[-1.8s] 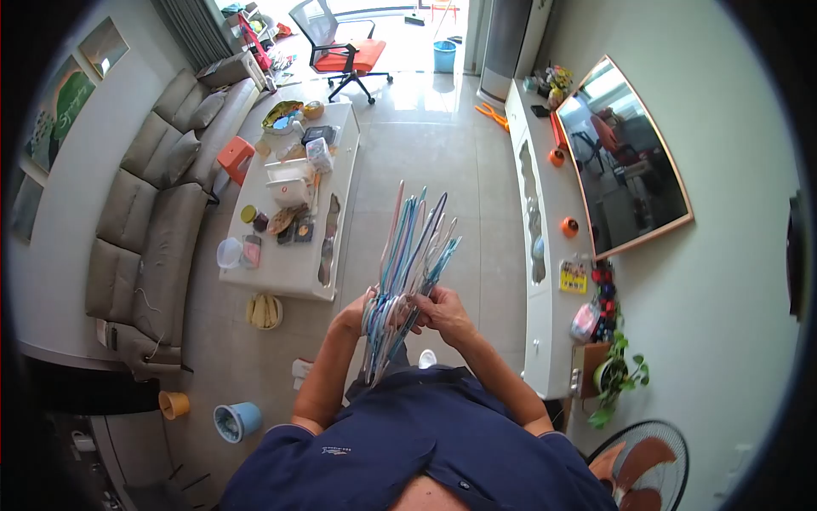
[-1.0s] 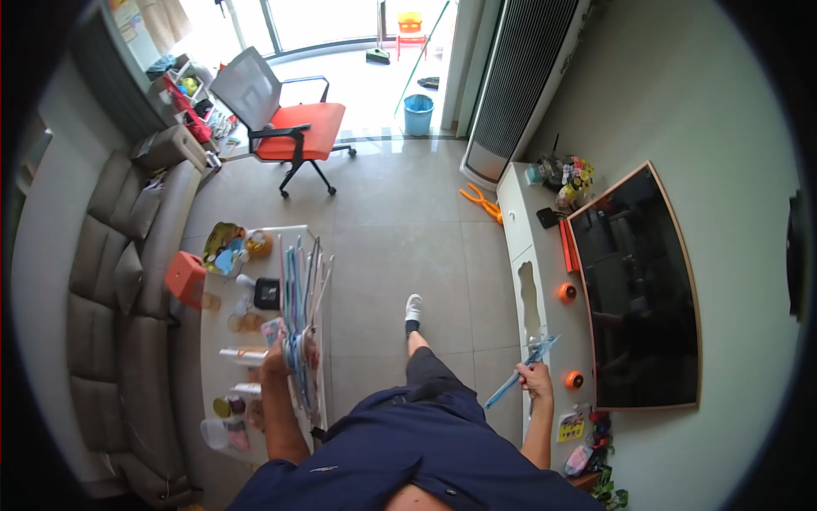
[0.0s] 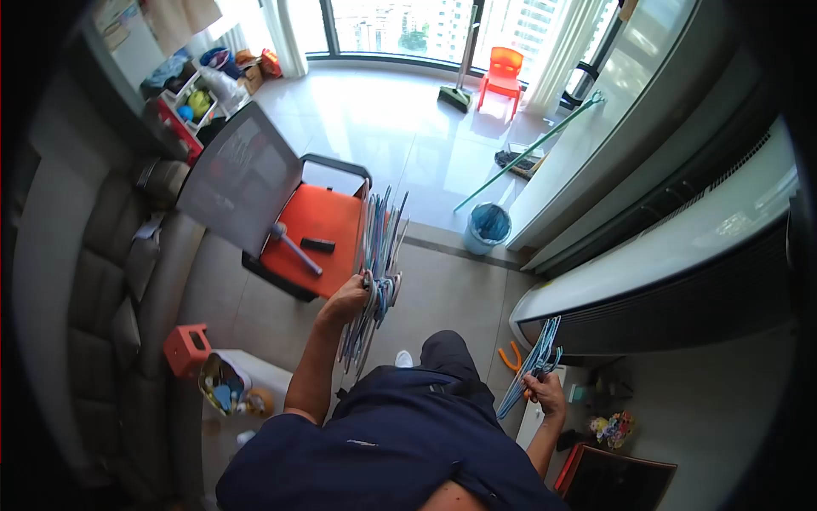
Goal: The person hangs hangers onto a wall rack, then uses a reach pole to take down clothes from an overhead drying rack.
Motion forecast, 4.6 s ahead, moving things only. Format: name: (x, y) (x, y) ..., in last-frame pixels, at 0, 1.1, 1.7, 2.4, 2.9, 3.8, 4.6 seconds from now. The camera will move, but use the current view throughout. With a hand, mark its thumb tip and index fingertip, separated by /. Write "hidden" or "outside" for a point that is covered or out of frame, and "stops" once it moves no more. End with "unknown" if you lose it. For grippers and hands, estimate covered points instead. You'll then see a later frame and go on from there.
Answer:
large bunch of mixed-color hangers: (375, 278) (414, 38) (484, 30) (526, 32) (530, 34) (534, 38) (538, 41)
small bunch of blue hangers: (536, 362) (520, 106) (548, 99) (616, 50) (668, 49) (699, 73) (692, 60)
left hand: (384, 292)/(381, 294) (415, 40)/(412, 45) (482, 31)/(479, 33) (527, 33)/(527, 36) (529, 36)/(529, 38) (535, 40)/(535, 43) (538, 44)/(538, 47)
right hand: (527, 376)/(526, 381) (513, 76)/(513, 80) (546, 68)/(544, 71) (601, 23)/(600, 26) (664, 35)/(666, 39) (699, 63)/(698, 66) (701, 43)/(705, 46)

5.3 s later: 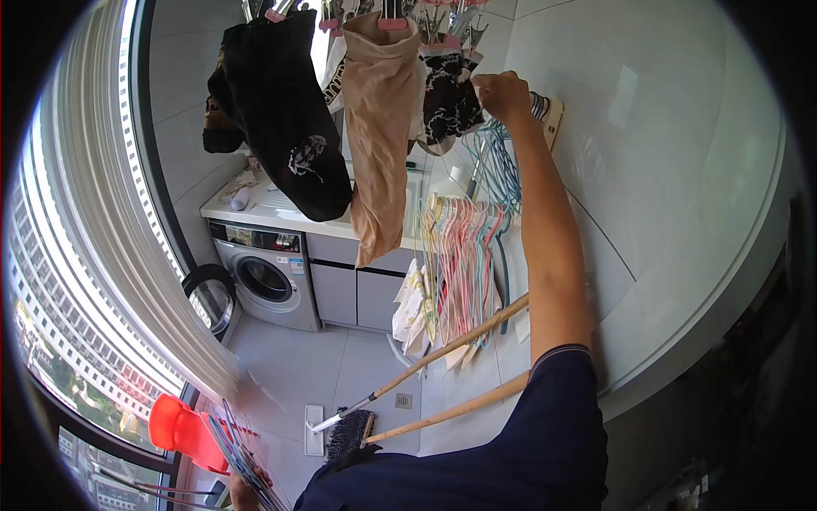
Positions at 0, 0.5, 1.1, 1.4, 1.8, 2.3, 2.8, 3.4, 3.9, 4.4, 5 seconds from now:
large bunch of mixed-color hangers: (240, 460) (243, 459) (244, 422) (248, 421) (233, 444) (228, 454) (234, 446) (248, 384) (330, 323) (330, 341) (267, 447)
yellow and blue hangers with patterned cloth: (415, 296) (415, 296) (415, 296) (415, 296) (416, 298) (418, 304) (411, 309) (412, 353) (456, 441) (483, 477) (419, 451)
left hand: (255, 468)/(252, 461) (250, 462)/(248, 459) (250, 426)/(253, 429) (252, 424)/(258, 419) (239, 444)/(241, 447) (232, 453)/(233, 454) (240, 448)/(239, 446) (259, 383)/(259, 384) (345, 303)/(345, 308) (346, 341)/(351, 340) (252, 455)/(256, 456)
right hand: (485, 88)/(479, 82) (502, 97)/(505, 82) (479, 234)/(474, 235) (433, 259)/(435, 263) (426, 244)/(422, 244) (429, 255)/(439, 257) (430, 233)/(429, 235) (417, 343)/(411, 354) (494, 479)/(482, 483) (491, 501)/(482, 504) (398, 460)/(406, 466)

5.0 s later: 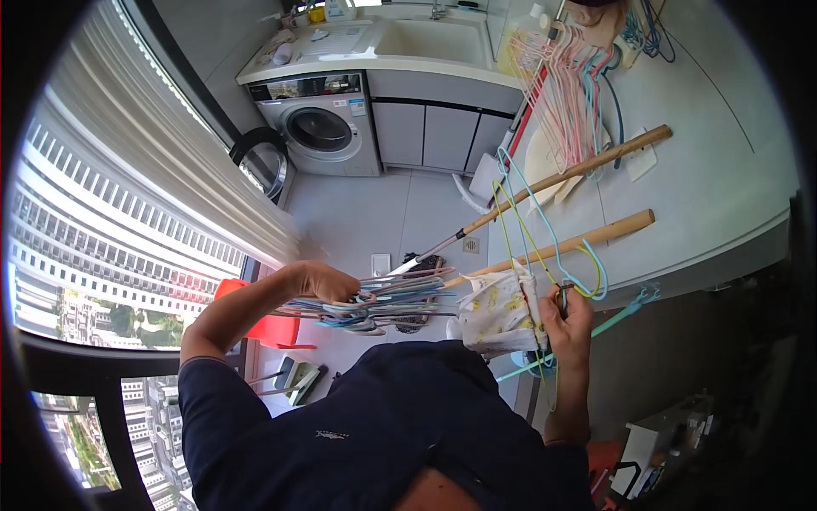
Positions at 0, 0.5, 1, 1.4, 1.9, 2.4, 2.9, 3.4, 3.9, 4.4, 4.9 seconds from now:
large bunch of mixed-color hangers: (368, 304) (361, 347) (347, 364) (332, 338) (310, 334) (322, 318) (342, 293) (363, 213) (499, 128) (527, 98) (533, 99)
yellow and blue hangers with patterned cloth: (523, 294) (406, 281) (393, 317) (389, 313) (384, 309) (399, 304) (447, 290) (517, 335) (527, 341) (547, 310) (533, 291)
left hand: (351, 318)/(354, 319) (346, 359)/(351, 354) (349, 373)/(353, 369) (295, 359)/(296, 359) (307, 338)/(329, 317) (328, 320)/(340, 305) (331, 266)/(335, 264) (374, 185)/(373, 184) (505, 88)/(516, 91) (537, 27)/(544, 30) (537, 1)/(549, 5)
right hand: (546, 297)/(550, 306) (406, 312)/(418, 306) (401, 369)/(389, 351) (407, 362)/(392, 342) (397, 358)/(390, 342) (399, 351)/(390, 339) (475, 285)/(464, 300) (539, 356)/(536, 372) (539, 351)/(533, 363) (555, 321)/(550, 328) (546, 313)/(544, 316)

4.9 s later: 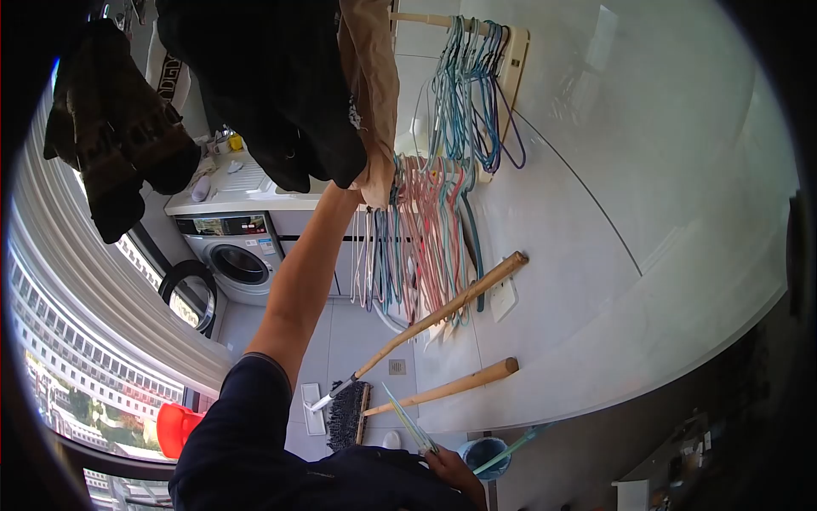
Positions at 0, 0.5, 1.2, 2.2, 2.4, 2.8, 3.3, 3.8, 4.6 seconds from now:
large bunch of mixed-color hangers: (380, 253) (365, 255) (364, 224) (390, 225) (362, 217) (378, 225) (341, 224) (319, 237) (343, 253)
yellow and blue hangers with patterned cloth: (419, 432) (383, 413) (324, 354) (359, 290) (368, 290) (372, 274) (317, 305) (312, 386) (328, 420)
left hand: (378, 135)/(390, 136) (381, 126)/(397, 127) (395, 146)/(415, 154) (413, 150)/(428, 160) (394, 143)/(409, 161) (412, 165)/(419, 169) (377, 168)/(393, 186) (378, 180)/(375, 147) (375, 184)/(362, 161)
right hand: (425, 456)/(428, 456) (391, 436)/(399, 432) (344, 311)/(346, 293) (369, 229)/(375, 177) (375, 220)/(387, 167) (378, 208)/(386, 153) (325, 267)/(333, 247) (331, 374)/(336, 363) (345, 423)/(351, 416)

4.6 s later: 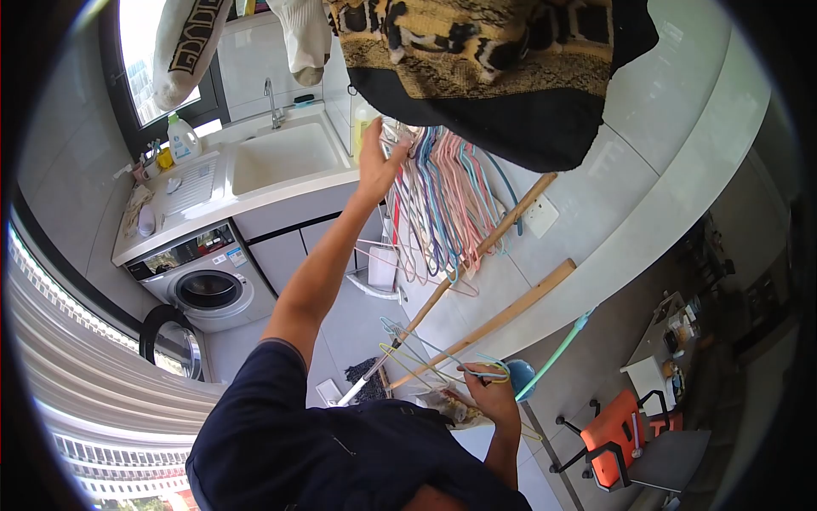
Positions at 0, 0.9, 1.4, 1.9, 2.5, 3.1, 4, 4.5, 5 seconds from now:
large bunch of mixed-color hangers: (419, 211) (416, 198) (416, 198) (416, 198) (416, 198) (416, 198) (434, 199) (429, 207) (424, 191)
yellow and blue hangers with patterned cloth: (447, 383) (468, 409) (452, 401) (449, 403) (450, 401) (449, 402) (453, 390) (463, 377) (475, 403)
single pale pink hanger: (406, 266) (379, 217) (390, 228) (319, 259) (391, 219) (399, 213) (427, 208) stops
left hand: (403, 144)/(384, 123) (420, 234)/(425, 232) (417, 258)/(417, 260) (334, 238)/(329, 227) (406, 143)/(400, 148) (405, 156)/(401, 152) (433, 155)/(423, 118) (422, 170)/(402, 144) (444, 316)/(442, 307)
right hand: (468, 375)/(464, 368) (481, 406)/(476, 404) (466, 398)/(462, 396) (461, 398)/(456, 399) (458, 399)/(454, 397) (455, 398)/(452, 400) (461, 385)/(462, 385) (486, 378)/(481, 372) (498, 408)/(493, 402)

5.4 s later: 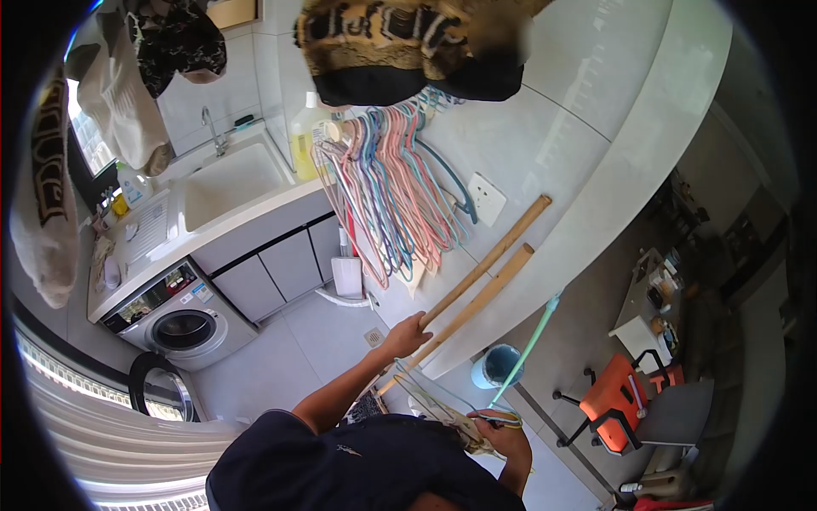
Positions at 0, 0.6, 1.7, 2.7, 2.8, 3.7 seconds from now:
large bunch of mixed-color hangers: (366, 198) (370, 209) (360, 198) (319, 232) stops
yellow and blue hangers with patterned cloth: (457, 419) (456, 411) (374, 328) (359, 250) (356, 250) (339, 242)
left hand: (431, 334)/(423, 323) (379, 176)/(338, 149) (353, 175)/(328, 146) (267, 372)/(270, 371) (275, 386)/(279, 384) (304, 415)/(305, 411)
right hand: (477, 422)/(472, 415) (478, 412)/(472, 409) (374, 282)/(374, 286) (338, 168)/(342, 180) (333, 165)/(336, 182) (440, 386)/(437, 383)

